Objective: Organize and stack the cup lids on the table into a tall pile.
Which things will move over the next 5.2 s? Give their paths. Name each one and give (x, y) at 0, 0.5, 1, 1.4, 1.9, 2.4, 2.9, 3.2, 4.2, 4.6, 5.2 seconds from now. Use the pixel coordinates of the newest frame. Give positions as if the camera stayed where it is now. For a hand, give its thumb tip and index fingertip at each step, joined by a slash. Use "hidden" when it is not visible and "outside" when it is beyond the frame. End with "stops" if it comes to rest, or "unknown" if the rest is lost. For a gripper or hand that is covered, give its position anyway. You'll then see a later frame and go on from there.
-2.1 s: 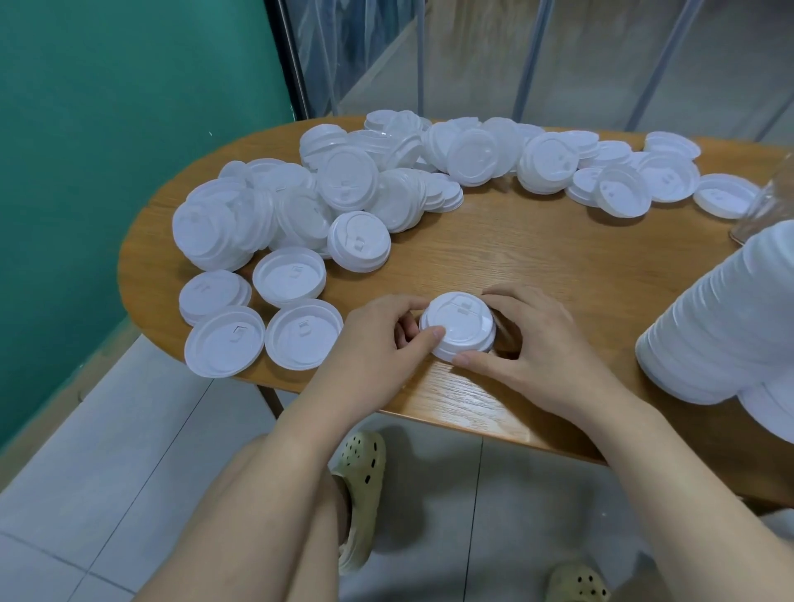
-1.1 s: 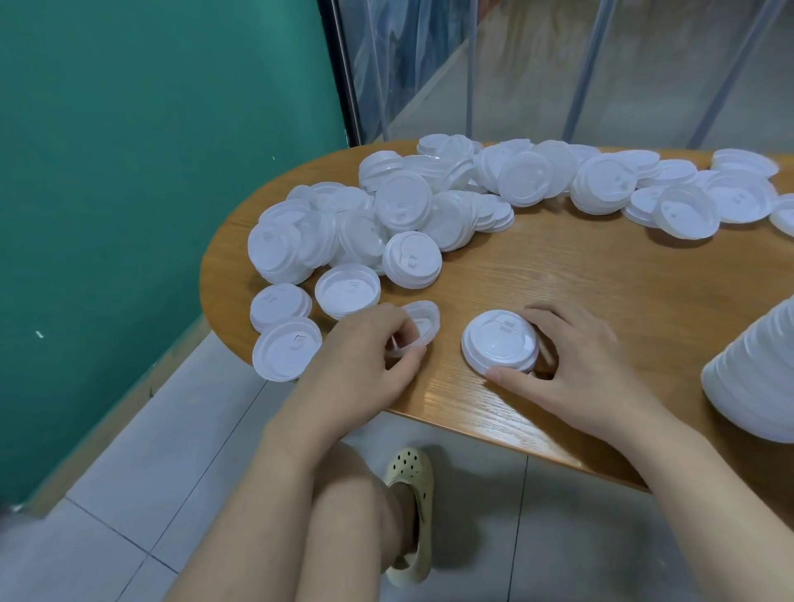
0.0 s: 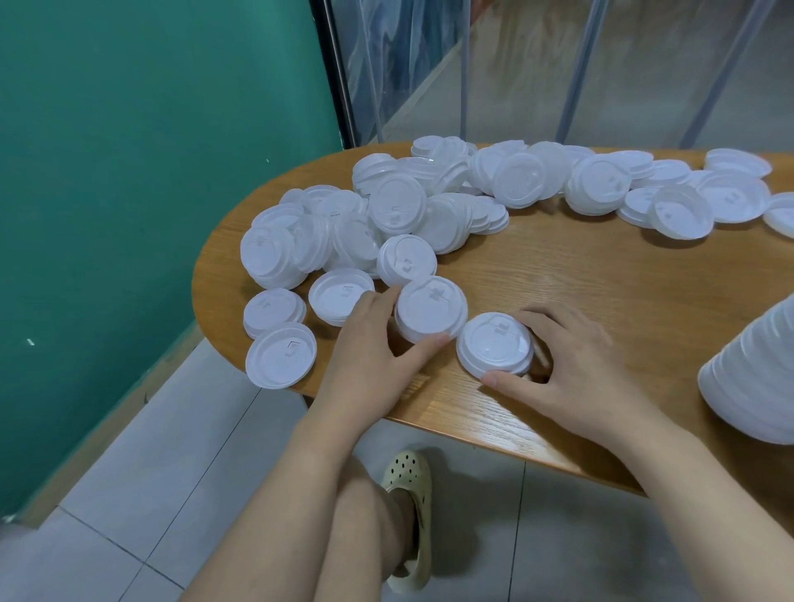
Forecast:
white plastic cup lid: (431, 309) (489, 338) (496, 341) (497, 341) (496, 341) (496, 341) (496, 341) (496, 341) hidden hidden hidden
white plastic cup lid: (340, 295) (340, 295) (340, 295) (340, 295) (340, 295) (371, 290) (453, 292) (484, 317) (502, 338) (503, 338) (497, 332)
left hand: (451, 333)/(428, 287) (495, 367)/(480, 313) (493, 345)/(485, 324) (493, 341)/(478, 330) (455, 323)/(442, 313) (373, 305)/(371, 309) (437, 309)/(424, 294) (455, 315)/(449, 305) (476, 324)/(485, 318) (477, 325)/(484, 321) (378, 317)/(360, 290)
right hand: (483, 374)/(504, 317) (483, 385)/(498, 320) (489, 383)/(501, 315) (490, 374)/(505, 313) (482, 368)/(494, 321) (477, 363)/(488, 317) (485, 366)/(494, 324) (496, 376)/(506, 327) (499, 389)/(511, 320) (499, 372)/(508, 319) (498, 367)/(509, 319)

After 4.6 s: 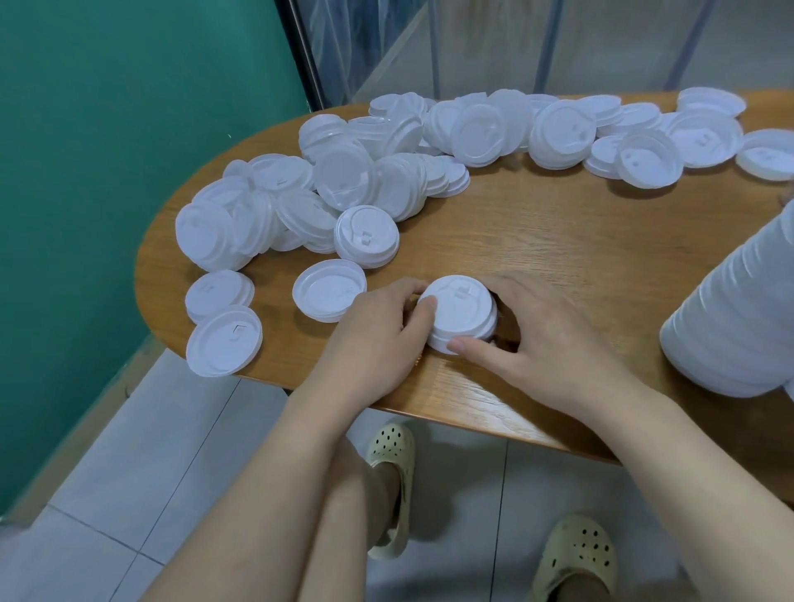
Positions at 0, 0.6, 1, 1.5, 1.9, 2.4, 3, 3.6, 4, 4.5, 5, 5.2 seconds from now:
white plastic cup lid: (329, 289) (329, 289) (316, 277) (362, 261) (410, 258) (439, 293) (450, 288) (451, 285) (451, 284) (449, 287) stops
left hand: (429, 294)/(439, 289) (326, 293)/(305, 265) (326, 302)/(325, 305) (371, 294)/(356, 292) (394, 283)/(383, 266) (402, 284)/(415, 280) (415, 272)/(428, 271) (426, 272)/(434, 268) (425, 276)/(431, 268) (424, 286)/(433, 279) (425, 287)/(430, 278) (428, 294)/(423, 267)
right hand: (451, 342)/(463, 286) (449, 337)/(465, 285) (445, 331)/(461, 281) (442, 329)/(460, 278) (442, 330)/(457, 280) (443, 340)/(458, 277) (443, 326)/(459, 274) (446, 320)/(467, 279) (446, 321)/(469, 278) (448, 324)/(462, 275) (448, 328)/(473, 269) (445, 328)/(463, 276)

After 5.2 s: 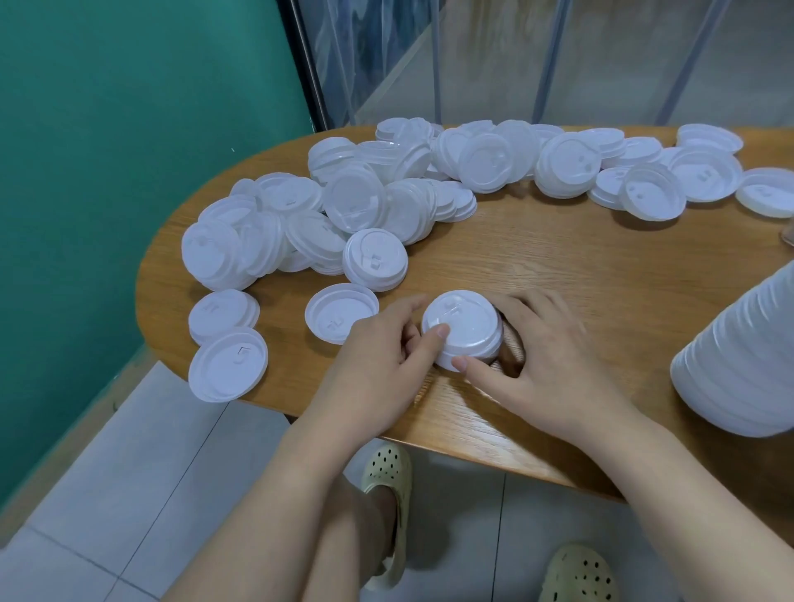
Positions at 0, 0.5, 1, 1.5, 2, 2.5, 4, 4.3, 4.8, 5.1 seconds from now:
white plastic cup lid: (341, 313) (347, 313) (392, 298) (424, 301) (458, 315) (462, 320) (395, 313) (395, 313) hidden hidden
white plastic cup lid: (228, 365) (228, 365) (228, 365) (228, 365) (228, 365) (228, 365) (289, 292) (293, 283) (369, 303) (377, 307)
left hand: (441, 323)/(434, 295) (364, 341)/(357, 340) (390, 324)/(383, 324) (395, 305)/(385, 285) (432, 308)/(437, 299) (436, 311)/(437, 303) (312, 323)/(301, 332) (331, 302)/(316, 324) (361, 303)/(360, 298) (370, 306)/(373, 295)
right hand: (458, 359)/(474, 304) (447, 363)/(473, 299) (452, 356)/(473, 300) (451, 355)/(470, 304) (450, 363)/(466, 300) (451, 359)/(468, 298) (384, 341)/(402, 299) (384, 342)/(400, 296) (386, 350)/(400, 293) (381, 363)/(409, 285)

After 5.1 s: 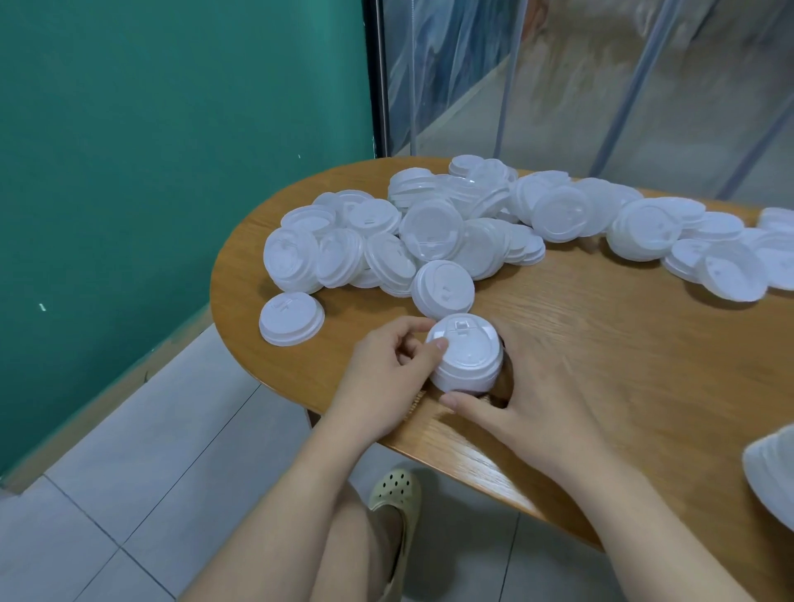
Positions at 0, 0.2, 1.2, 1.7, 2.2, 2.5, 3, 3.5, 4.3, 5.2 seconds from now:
white plastic cup lid: (292, 318) (292, 318) (301, 320) (444, 337) (487, 362) (513, 357) (525, 343) (525, 343) hidden hidden
white plastic cup lid: (443, 288) (443, 288) (443, 288) (443, 288) (443, 288) (443, 288) (443, 288) (453, 283) (539, 334) (550, 337)
left hand: (439, 336)/(443, 326) (438, 337)/(442, 325) (333, 323)/(289, 310) (463, 369)/(431, 308) (505, 398)/(482, 324) (505, 370)/(497, 322) (465, 307)/(428, 252) (469, 309)/(438, 263) (524, 367)/(516, 306) (414, 313)/(439, 289)
right hand: (447, 395)/(477, 322) (449, 380)/(470, 325) (443, 387)/(467, 325) (445, 393)/(465, 327) (474, 409)/(492, 345) (506, 410)/(530, 337) (508, 380)/(535, 329) (504, 383)/(527, 329) (509, 383)/(527, 318) (510, 377)/(524, 325)

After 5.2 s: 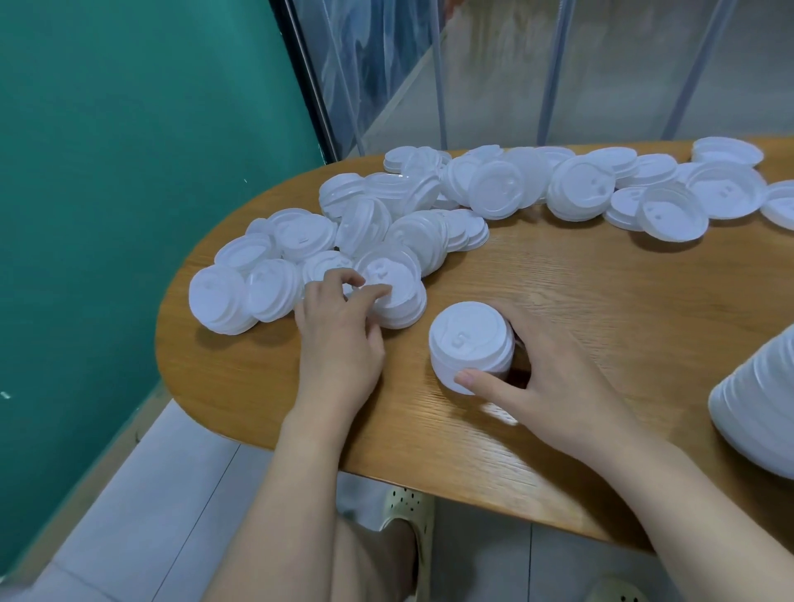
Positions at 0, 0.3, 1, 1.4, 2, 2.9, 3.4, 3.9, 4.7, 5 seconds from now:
white plastic cup lid: (388, 274) (382, 283) (435, 308) (457, 323) (472, 330) (472, 332) (472, 332) hidden hidden hidden
white plastic cup lid: (401, 305) (401, 305) (401, 305) (401, 305) (401, 305) (404, 295) (424, 306) (469, 329) stops
left hand: (364, 325)/(383, 295) (381, 319)/(383, 312) (409, 305)/(415, 294) (426, 322)/(427, 307) (440, 325)/(442, 310) (429, 308)/(388, 268) (434, 328)/(406, 287) (491, 362)/(459, 300) (483, 341)/(462, 299) (461, 350)/(455, 298)

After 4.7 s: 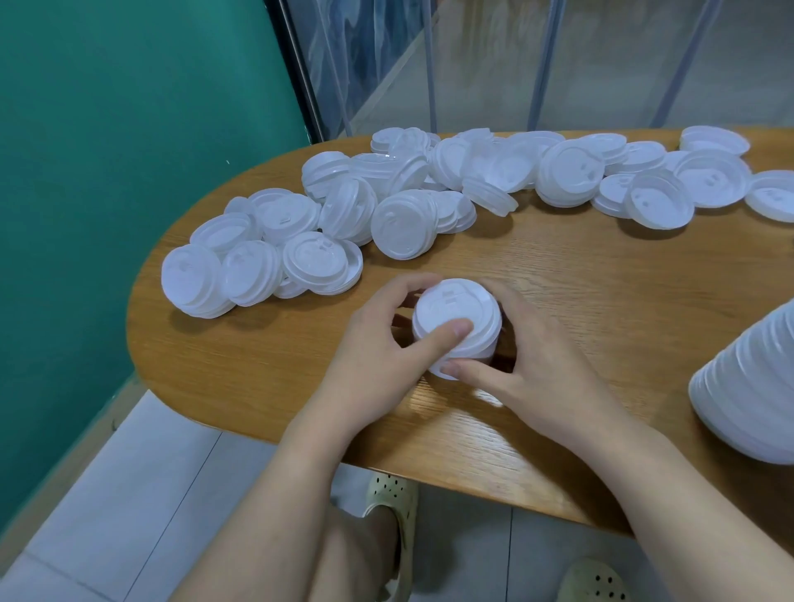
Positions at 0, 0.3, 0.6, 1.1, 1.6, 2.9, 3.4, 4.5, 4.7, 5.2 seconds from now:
white plastic cup lid: (315, 259) (315, 259) (315, 259) (315, 259) (316, 260) (451, 308) (449, 307) (445, 306) (445, 306) hidden
white plastic cup lid: hidden hidden hidden hidden hidden (286, 273) (286, 273) (303, 288) (309, 279) (436, 299)
left hand: (467, 325)/(447, 282) (445, 334)/(440, 280) (449, 336)/(437, 287) (345, 277)/(299, 241) (346, 269)/(289, 225) (467, 338)/(442, 274) (436, 318)/(425, 274) (336, 302)/(294, 267) (352, 298)/(305, 257) (454, 346)/(426, 274)
right hand: (442, 368)/(459, 288) (442, 368)/(455, 287) (439, 370)/(462, 281) (439, 357)/(453, 283) (438, 357)/(449, 279) (434, 358)/(452, 286) (430, 365)/(452, 280) (425, 359)/(444, 285) (425, 359)/(445, 290) (426, 351)/(445, 283)

